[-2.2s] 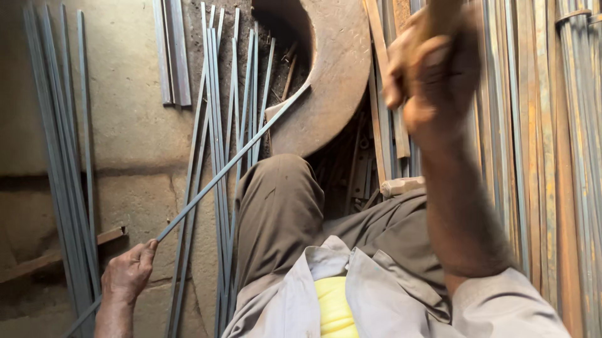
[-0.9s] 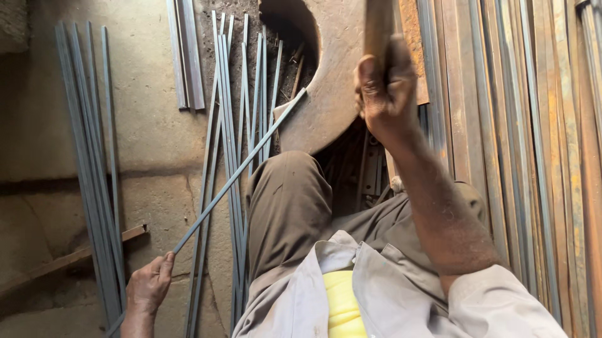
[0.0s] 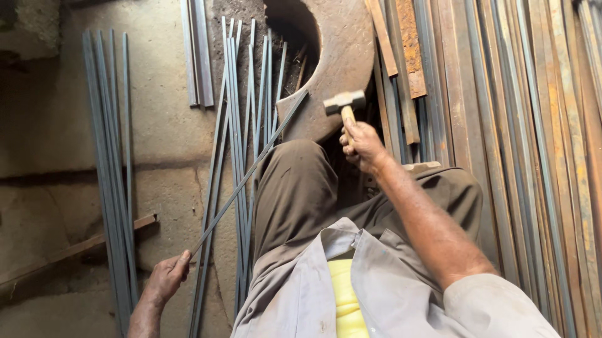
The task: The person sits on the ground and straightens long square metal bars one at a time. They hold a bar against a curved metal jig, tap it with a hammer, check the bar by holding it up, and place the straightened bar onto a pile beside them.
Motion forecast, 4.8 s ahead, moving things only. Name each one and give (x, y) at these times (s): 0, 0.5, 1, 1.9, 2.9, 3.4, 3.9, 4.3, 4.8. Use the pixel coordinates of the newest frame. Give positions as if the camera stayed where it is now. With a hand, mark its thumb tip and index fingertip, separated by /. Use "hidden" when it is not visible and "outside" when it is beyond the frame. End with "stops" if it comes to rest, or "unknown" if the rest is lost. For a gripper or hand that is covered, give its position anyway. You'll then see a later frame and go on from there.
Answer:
small sledge hammer with wooden handle: (346, 112) (340, 57) (368, 19) (348, 114) stops
long square blue-grey metal bar: (226, 207) (230, 207) (231, 213) (290, 123) (423, 72) (461, 58) (462, 51) (467, 48) (318, 94)
left hand: (186, 252)/(185, 273) (191, 254)/(193, 258) (194, 251)/(192, 283) (241, 203)/(236, 217) (416, 84)/(425, 89) (442, 52)/(455, 67) (442, 41)/(460, 44) (443, 41)/(464, 54) (315, 102)/(315, 110)
right hand: (347, 117)/(344, 128) (330, 84)/(336, 79) (367, 50)/(360, 48) (348, 151)/(359, 137) (440, 177)/(401, 175) (508, 132)/(454, 114) (504, 121)/(461, 135) (522, 116)/(469, 136) (339, 191)/(334, 191)

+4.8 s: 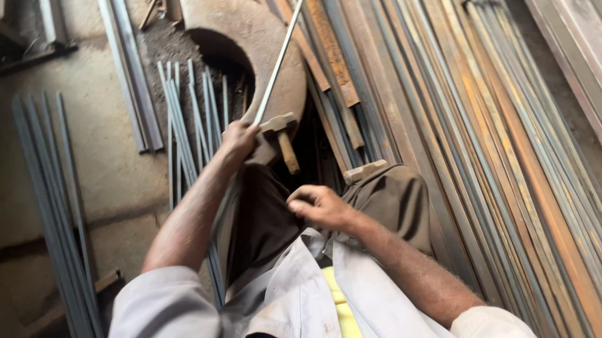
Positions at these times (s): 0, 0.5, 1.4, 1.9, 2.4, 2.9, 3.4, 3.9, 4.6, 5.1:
small sledge hammer with wooden handle: (281, 136) (285, 136) (258, 86) (264, 82) (276, 133) (272, 129) stops
long square blue-grey metal bar: (259, 117) (216, 185) (220, 186) (221, 198) (243, 127) (246, 104) (323, 78) (350, 66) (289, 104) (245, 125)
left hand: (257, 126)/(259, 133) (184, 239)/(189, 250) (187, 246)/(189, 253) (186, 265)/(186, 273) (209, 202)/(208, 196) (222, 158)/(220, 154) (324, 85)/(337, 90) (343, 74)/(359, 79) (283, 136)/(287, 143) (232, 153)/(230, 159)
right hand: (291, 204)/(288, 206) (296, 161)/(303, 154) (263, 102)/(278, 88) (273, 103)/(280, 93) (285, 153)/(291, 159) (306, 201)/(308, 191) (353, 154)/(319, 164) (347, 159)/(344, 120) (298, 176)/(289, 184) (297, 168)/(300, 160)

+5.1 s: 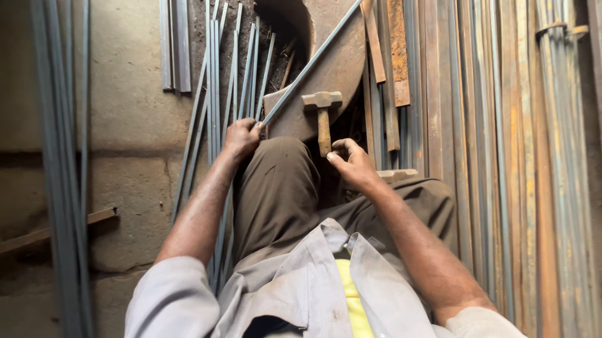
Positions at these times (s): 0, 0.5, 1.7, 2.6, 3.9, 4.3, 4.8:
small sledge hammer with wooden handle: (323, 114) (320, 93) (328, 70) (332, 109) (332, 109) (332, 109) (319, 104)
long square blue-grey metal bar: (287, 94) (290, 90) (276, 107) (361, 81) (393, 78) (295, 84) (291, 94)
left hand: (265, 120)/(260, 125) (271, 112)/(264, 121) (243, 145)/(241, 158) (336, 142)/(335, 149) (368, 110)/(384, 117) (253, 136)/(252, 136) (249, 140)/(244, 150)
right hand: (329, 155)/(333, 147) (323, 100)/(319, 111) (318, 106)/(322, 110) (363, 190)/(353, 188) (372, 191)/(355, 194) (325, 160)/(330, 147) (308, 130)/(316, 131)

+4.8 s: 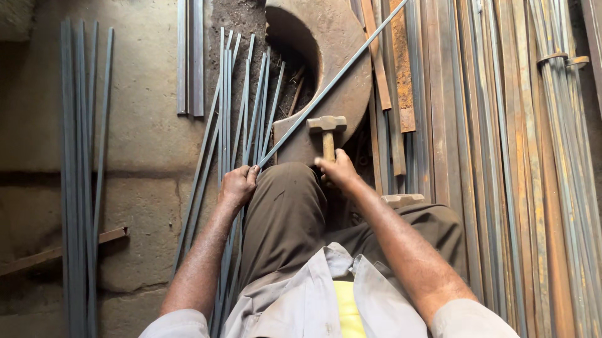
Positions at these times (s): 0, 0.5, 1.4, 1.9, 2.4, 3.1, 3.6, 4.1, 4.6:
small sledge hammer with wooden handle: (327, 134) (357, 69) (337, 139) (345, 143) stops
long square blue-grey metal bar: (299, 120) (293, 121) (277, 132) (277, 130) (224, 93) (239, 158) (221, 208) (265, 155) (277, 135)
left hand: (258, 164)/(253, 173) (251, 163)/(245, 173) (228, 190)/(222, 199) (234, 193)/(223, 205) (220, 161)/(225, 168) (152, 260)/(148, 263) (187, 258)/(183, 265) (245, 180)/(243, 172) (227, 196)/(227, 195)
right hand: (315, 155)/(323, 156) (343, 103)/(356, 91) (323, 152)/(328, 158) (354, 155)/(358, 144) (264, 19)/outside (193, 229)/(210, 207) (273, 183)/(277, 176) (288, 207)/(292, 198) (321, 229)/(322, 224)

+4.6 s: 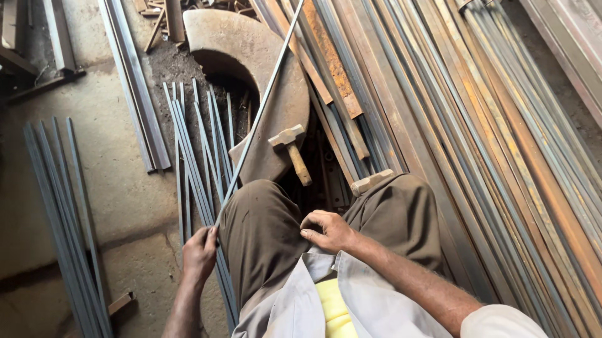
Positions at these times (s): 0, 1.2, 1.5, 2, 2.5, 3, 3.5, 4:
long square blue-grey metal bar: (242, 160) (356, 77) (357, 81) (360, 76) (358, 79) (359, 78) (338, 98) (249, 143)
left hand: (213, 231)/(215, 231) (345, 83)/(367, 81) (345, 84)/(369, 78) (348, 80)/(366, 84) (346, 84)/(365, 74) (348, 83)/(369, 80) (327, 100)/(342, 98) (230, 176)/(229, 171)
right hand: (305, 234)/(305, 228) (404, 151)/(354, 157) (408, 145)/(367, 148) (413, 140)/(375, 147) (416, 133)/(372, 150) (412, 133)/(373, 145) (372, 158)/(348, 191) (299, 165)/(309, 148)

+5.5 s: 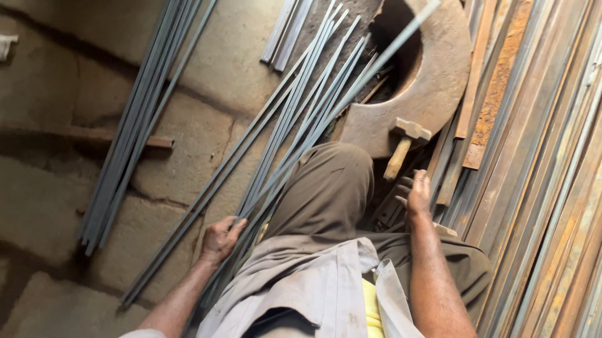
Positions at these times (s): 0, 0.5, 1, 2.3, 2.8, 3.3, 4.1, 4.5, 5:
small sledge hammer with wooden handle: (406, 141) (406, 141) (406, 141) (406, 141) (406, 141) (402, 142) (457, 106) (403, 97) (452, 94)
long square blue-grey metal bar: (287, 169) (173, 113) (173, 93) stops
long square blue-grey metal bar: (235, 161) (235, 161) (235, 161) (257, 160) (321, 163) (271, 149) (230, 182) (225, 186) (219, 188)
left hand: (243, 221)/(240, 221) (160, 187)/(154, 196) (134, 185)/(117, 164) (218, 219)/(216, 227) (227, 201)/(212, 211) (184, 196)/(179, 204) (151, 216)/(129, 229) (150, 218)/(130, 229) (148, 209)/(138, 227)
right hand: (424, 168)/(415, 168) (420, 177)/(423, 176) (409, 188)/(420, 186) (394, 185)/(399, 183) (394, 118)/(379, 119) (383, 158)/(406, 156) (427, 140)/(429, 141) (388, 129)/(393, 129) (426, 124)/(422, 130)

